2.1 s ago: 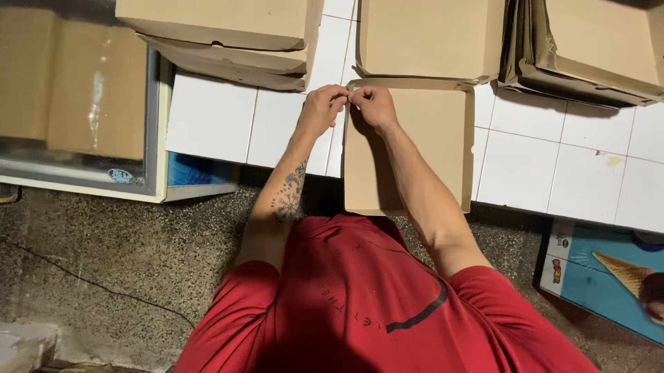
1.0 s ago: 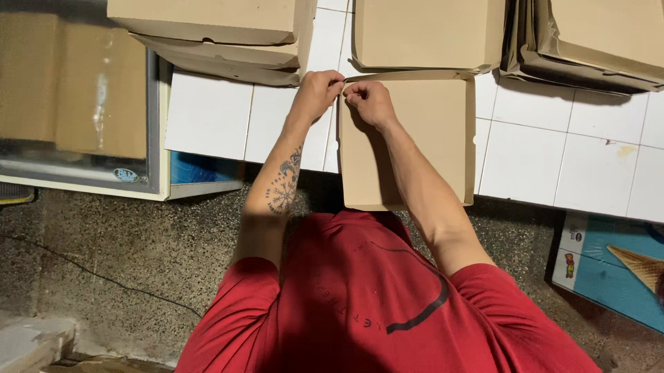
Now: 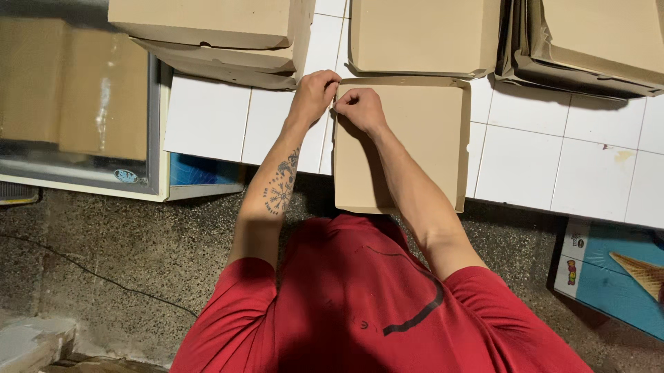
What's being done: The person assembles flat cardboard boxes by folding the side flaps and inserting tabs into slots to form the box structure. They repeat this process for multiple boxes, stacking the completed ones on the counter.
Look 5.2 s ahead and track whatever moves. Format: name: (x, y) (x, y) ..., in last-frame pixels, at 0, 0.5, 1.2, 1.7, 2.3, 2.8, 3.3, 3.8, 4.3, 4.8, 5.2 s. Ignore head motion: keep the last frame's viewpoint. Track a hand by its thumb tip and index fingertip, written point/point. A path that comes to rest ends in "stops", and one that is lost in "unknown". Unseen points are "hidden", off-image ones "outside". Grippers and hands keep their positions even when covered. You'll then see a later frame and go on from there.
brown cardboard tray with notched sides: (402, 144) (401, 144) (398, 147) (403, 150) (405, 150) (403, 152) (410, 160) (407, 156) (403, 156) stops
left hand: (335, 83)/(340, 82) (335, 84)/(342, 78) (340, 80)/(346, 75) (341, 78)/(346, 81) (381, 77)/(382, 81) (465, 92)/(467, 88) (461, 95)/(469, 98) (459, 95)/(469, 97) (462, 98)/(468, 97) (460, 101)/(463, 98) (461, 100)/(461, 98)
right hand: (336, 108)/(337, 106) (343, 107)/(338, 107) (333, 107)/(338, 109) (336, 116)/(343, 114) (444, 107)/(443, 102) (484, 107)/(483, 102) (491, 109)/(483, 101) (490, 107)/(483, 101) (487, 102)/(481, 101) (483, 103)/(482, 107) (473, 99)/(474, 100)

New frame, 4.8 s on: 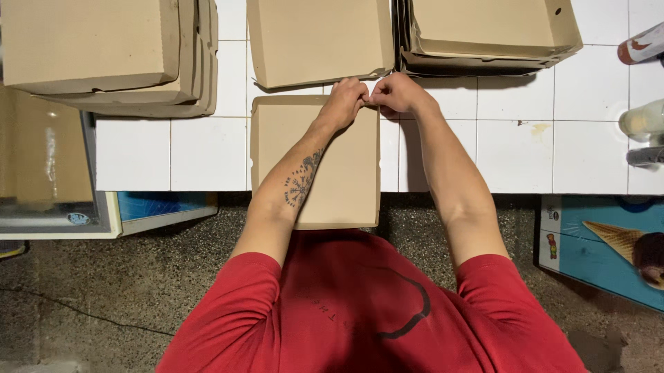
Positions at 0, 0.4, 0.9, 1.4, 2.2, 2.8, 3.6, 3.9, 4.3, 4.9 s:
left hand: (363, 102)/(363, 100) (364, 102)/(363, 100) (353, 99)/(357, 91) (345, 168)/(348, 158) (367, 215)/(360, 206) (381, 201)/(372, 203) (378, 197)/(370, 202) (378, 201)/(369, 201) stops
right hand: (371, 104)/(373, 108) (371, 100)/(374, 100) (389, 114)/(387, 106) (391, 208)/(383, 200) (377, 224)/(379, 208) (377, 216)/(376, 214) (378, 216)/(377, 219) stops

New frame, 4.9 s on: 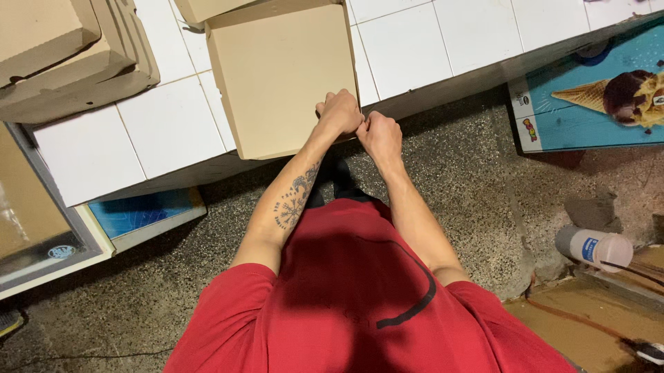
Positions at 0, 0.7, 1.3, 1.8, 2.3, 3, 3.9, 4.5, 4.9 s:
left hand: (360, 118)/(355, 120) (360, 117)/(359, 123) (359, 111)/(357, 117) (290, 109)/(289, 109) (257, 160)/(242, 150) (248, 158)/(244, 157) (252, 156)/(251, 159) (246, 160)/(245, 161) (246, 160)/(240, 143)
right hand: (364, 125)/(369, 132) (366, 126)/(372, 133) (371, 127)/(376, 133) (349, 120)/(347, 122) (265, 136)/(257, 132) (268, 156)/(257, 150) (270, 151)/(266, 153) (271, 146)/(263, 148) (316, 104)/(313, 96)

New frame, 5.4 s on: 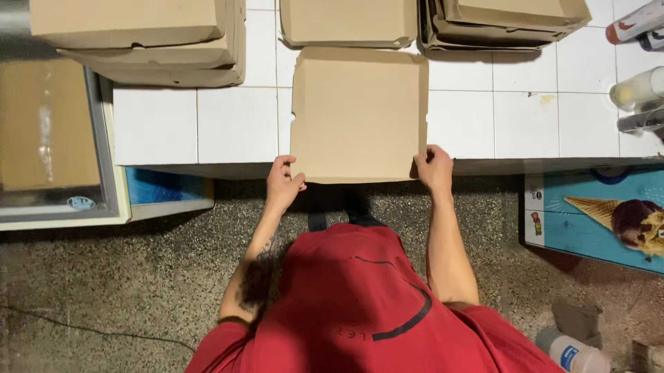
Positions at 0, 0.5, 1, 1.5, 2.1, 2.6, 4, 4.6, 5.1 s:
brown cardboard tray with notched sides: (359, 116) (342, 125) (338, 110) (338, 110) (338, 110) (338, 110) (340, 121) (346, 126) (342, 114)
brown cardboard lid tray: (349, 20) (349, 20) (349, 20) outside (354, 29) (342, 104) (346, 107) (351, 116) (345, 104)
left hand: (301, 177)/(293, 162) (288, 182)/(280, 168) (290, 104)/(281, 94) (289, 36)/(291, 26) (276, 130)/(280, 110) (281, 185)/(284, 168) (278, 147)/(278, 148) (289, 169)/(289, 170) (285, 161)/(269, 137)
right hand: (416, 155)/(426, 146) (400, 170)/(403, 155) (404, 81)/(408, 62) (401, 37)/(400, 37) (408, 115)/(409, 116) (397, 162)/(403, 166) (404, 149)/(408, 144) (410, 146)/(416, 136) (403, 141)/(407, 121)

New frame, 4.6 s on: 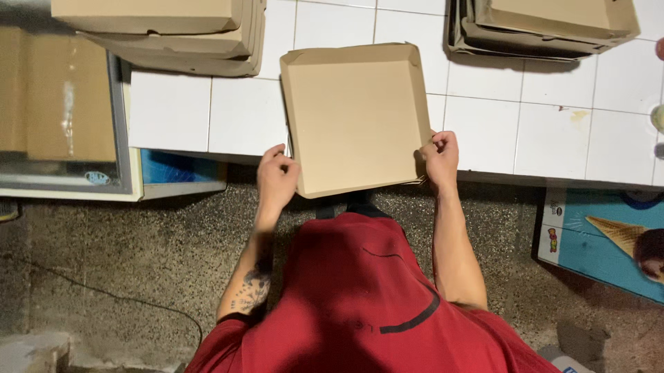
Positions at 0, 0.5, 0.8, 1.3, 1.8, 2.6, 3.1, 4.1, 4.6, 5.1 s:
brown cardboard tray with notched sides: (357, 124) (355, 111) (346, 121) (518, 32) hidden hidden hidden hidden hidden hidden
brown cardboard lid tray: (357, 119) (356, 105) (346, 114) (514, 23) outside outside outside outside outside outside
left hand: (292, 165)/(293, 167) (290, 157)/(276, 130) (271, 156)/(266, 121) (417, 50)/(410, 20) outside outside (638, 59)/(600, 17) outside outside (413, 39)/(404, 22)
right hand: (421, 152)/(429, 142) (415, 146)/(422, 125) (422, 163)/(431, 130) (640, 98)/(646, 63) outside outside (651, 10)/outside outside outside (561, 79)/(560, 76)

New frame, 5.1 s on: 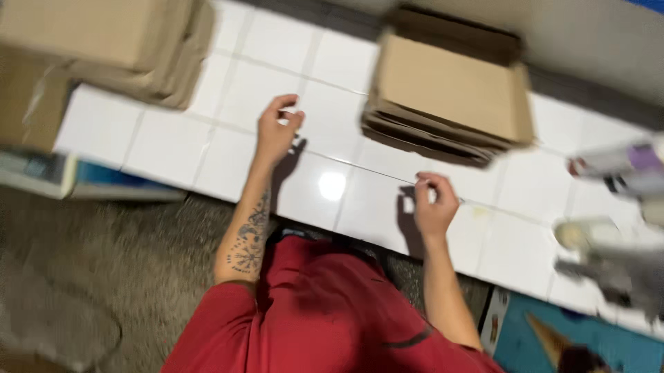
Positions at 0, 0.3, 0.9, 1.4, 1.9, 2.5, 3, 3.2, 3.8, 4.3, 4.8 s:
brown pizza box with hinged lid: (83, 26) (83, 26) outside outside outside (175, 99) (233, 141) (235, 135) (221, 132) (219, 105) (211, 93)
left hand: (300, 113)/(295, 97) (218, 137)/(212, 123) outside outside outside (138, 157)/(139, 127) (192, 171)/(191, 161) (190, 160)/(189, 153) (171, 148)/(175, 141) (174, 124)/(178, 115) (160, 19)/(164, 18)
right hand: (423, 178)/(422, 175) (318, 180)/(314, 172) (110, 60)/(141, 55) (113, 21)/(142, 21) (107, 27)/(115, 7) (253, 177)/(275, 146) (284, 199)/(301, 179) (291, 185)/(312, 174) (289, 179)/(311, 173) (290, 146)/(307, 144) (307, 52)/(306, 53)

